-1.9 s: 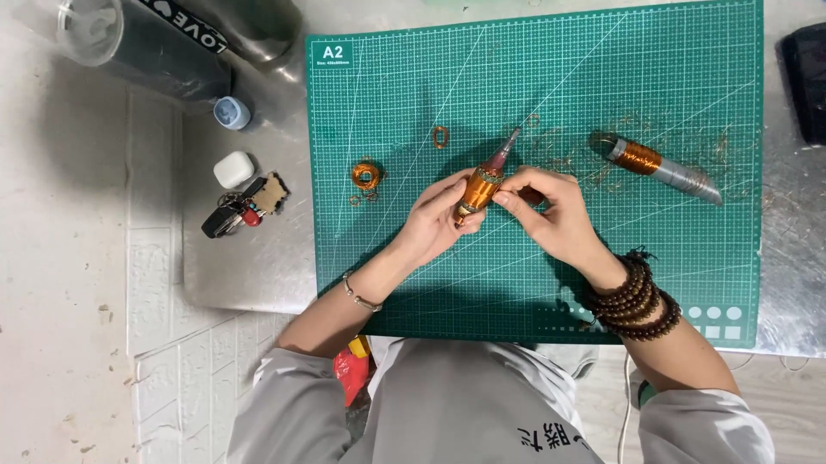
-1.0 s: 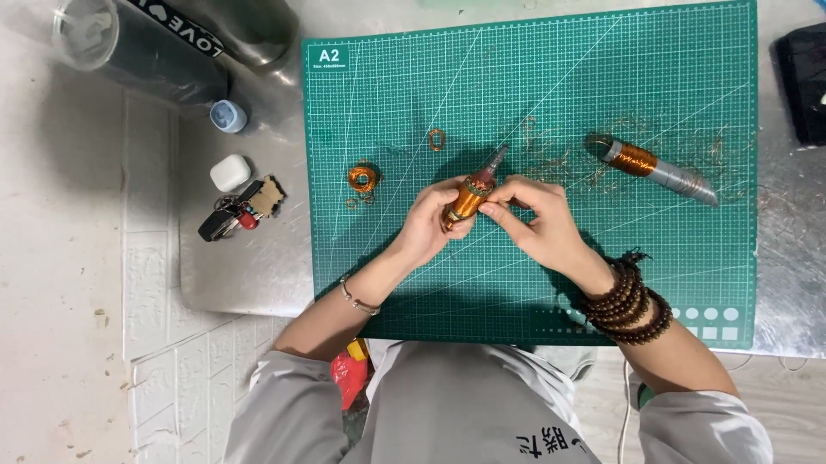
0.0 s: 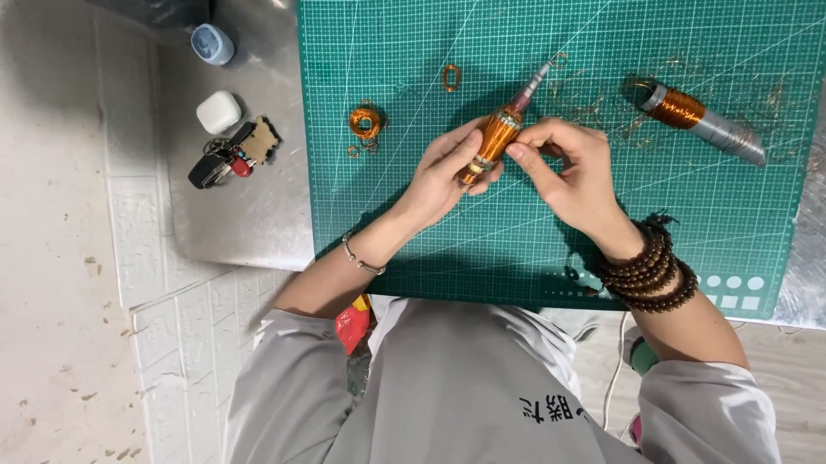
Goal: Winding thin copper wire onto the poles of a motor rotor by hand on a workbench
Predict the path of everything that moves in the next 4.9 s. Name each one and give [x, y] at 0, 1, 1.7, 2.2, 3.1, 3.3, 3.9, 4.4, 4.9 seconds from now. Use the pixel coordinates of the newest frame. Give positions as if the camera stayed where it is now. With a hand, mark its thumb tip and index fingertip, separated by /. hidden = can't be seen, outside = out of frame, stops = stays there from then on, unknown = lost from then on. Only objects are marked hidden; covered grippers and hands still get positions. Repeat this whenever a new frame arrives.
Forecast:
left hand: [480, 137]/[511, 116] [491, 149]/[512, 128] [483, 135]/[508, 137] [493, 147]/[508, 142] [481, 134]/[509, 115] [478, 132]/[507, 115] [480, 139]/[505, 118] [481, 140]/[507, 118] [485, 145]/[500, 112]
right hand: [510, 146]/[508, 153] [504, 147]/[505, 159] [506, 153]/[507, 160] [504, 156]/[500, 163] [512, 146]/[510, 161] [510, 143]/[511, 159] [509, 148]/[509, 153] [511, 148]/[508, 152] [505, 146]/[512, 119]

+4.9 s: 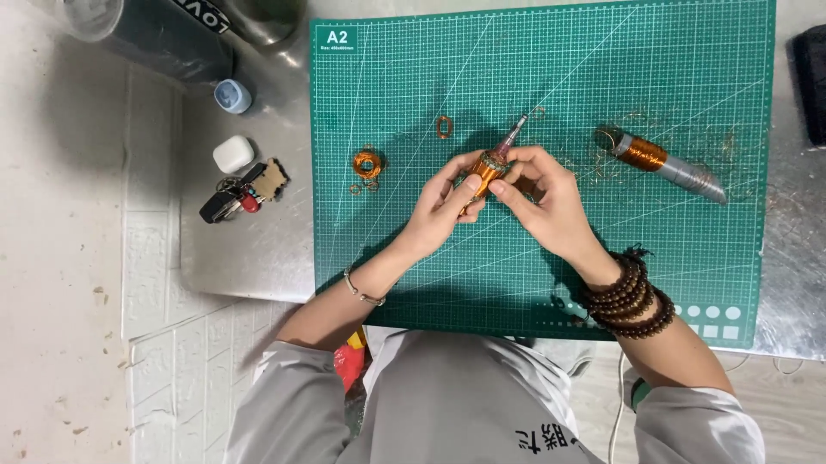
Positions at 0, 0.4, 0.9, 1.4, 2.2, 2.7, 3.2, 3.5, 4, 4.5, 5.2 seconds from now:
right hand: [493, 184]/[499, 161] [495, 187]/[497, 163] [496, 188]/[500, 160] [496, 189]/[498, 161] [495, 191]/[490, 170] [497, 191]/[489, 169] [494, 189]/[488, 183] [498, 187]/[488, 175] [497, 189]/[488, 177] [497, 188]/[487, 174] [499, 188]/[488, 170]

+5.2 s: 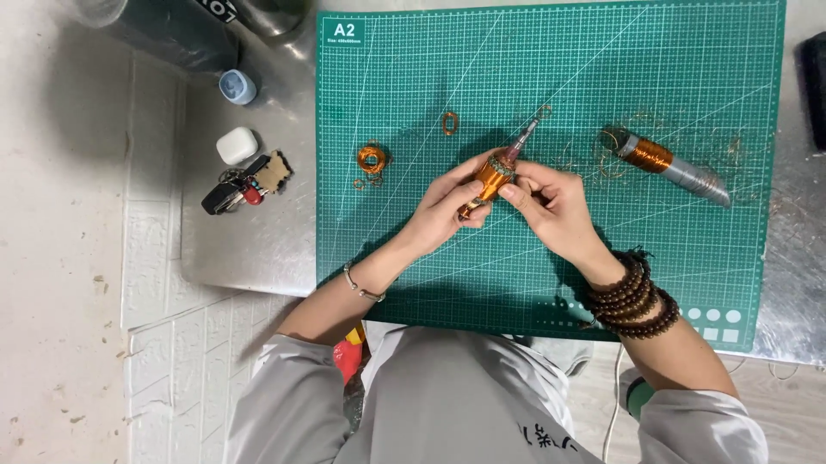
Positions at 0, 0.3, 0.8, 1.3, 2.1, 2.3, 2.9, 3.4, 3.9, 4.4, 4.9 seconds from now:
left hand: [481, 187]/[504, 150] [481, 187]/[501, 151] [481, 181]/[501, 151] [480, 180]/[501, 151] [482, 174]/[497, 152] [474, 169]/[495, 155] [472, 167]/[498, 155] [486, 174]/[504, 154] [477, 165]/[503, 149] [485, 177]/[503, 154] [474, 171]/[501, 162]
right hand: [505, 186]/[494, 167] [503, 187]/[494, 170] [502, 186]/[492, 177] [503, 186]/[493, 171] [498, 176]/[497, 158] [498, 178]/[501, 173] [499, 178]/[503, 181] [507, 177]/[510, 180] [509, 176]/[514, 179] [509, 176]/[514, 179] [505, 184]/[511, 186]

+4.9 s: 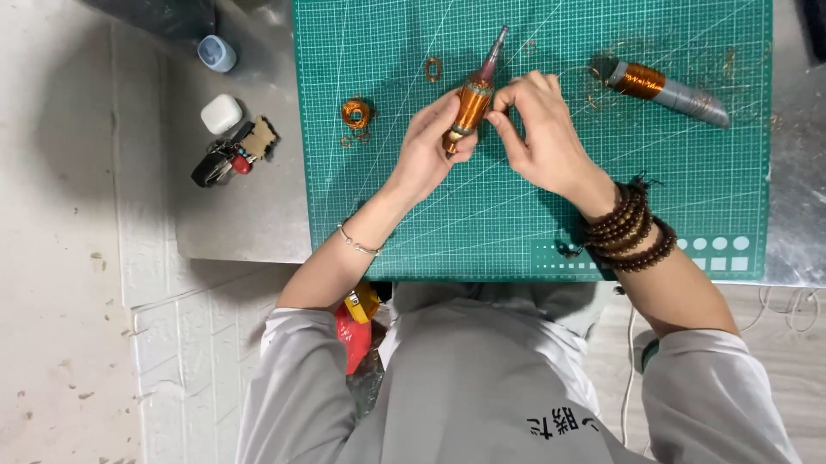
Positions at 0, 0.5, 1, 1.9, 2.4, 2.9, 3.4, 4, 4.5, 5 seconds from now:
copper-wound motor rotor: [471, 106] [473, 112] [471, 109] [460, 98] [458, 96] [461, 100] [465, 104] [461, 101] [459, 98] [448, 89]
left hand: [459, 102]/[487, 93] [460, 106]/[488, 96] [465, 109]/[488, 101] [453, 103]/[472, 85] [449, 103]/[470, 89] [447, 98]/[478, 84] [452, 102]/[481, 89] [450, 101]/[477, 85] [453, 99]/[469, 79] [444, 93]/[461, 78]
right hand: [492, 114]/[500, 117] [492, 123]/[497, 128] [489, 123]/[497, 125] [501, 116]/[497, 92] [498, 109]/[506, 96] [506, 103]/[507, 96] [492, 116]/[490, 105] [522, 87]/[514, 92] [515, 90]/[515, 89] [512, 101]/[505, 103]

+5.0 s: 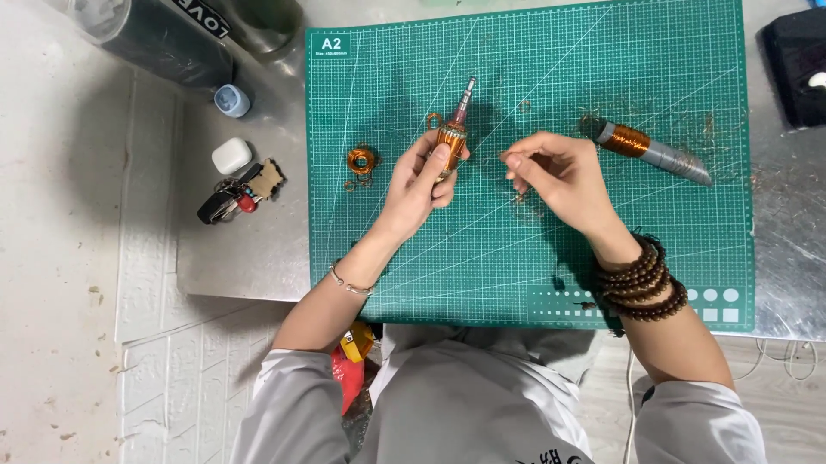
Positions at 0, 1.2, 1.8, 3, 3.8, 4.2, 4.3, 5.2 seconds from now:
copper-wound motor rotor: [449, 146] [470, 165] [479, 171] [476, 169] [472, 175] stops
left hand: [445, 149]/[462, 136] [473, 175]/[475, 148] [477, 179]/[484, 150] [463, 167]/[486, 149] stops
right hand: [509, 159]/[502, 161] [490, 181]/[488, 180] [506, 181]/[505, 182] [500, 173]/[500, 177] [496, 176]/[496, 180] stops

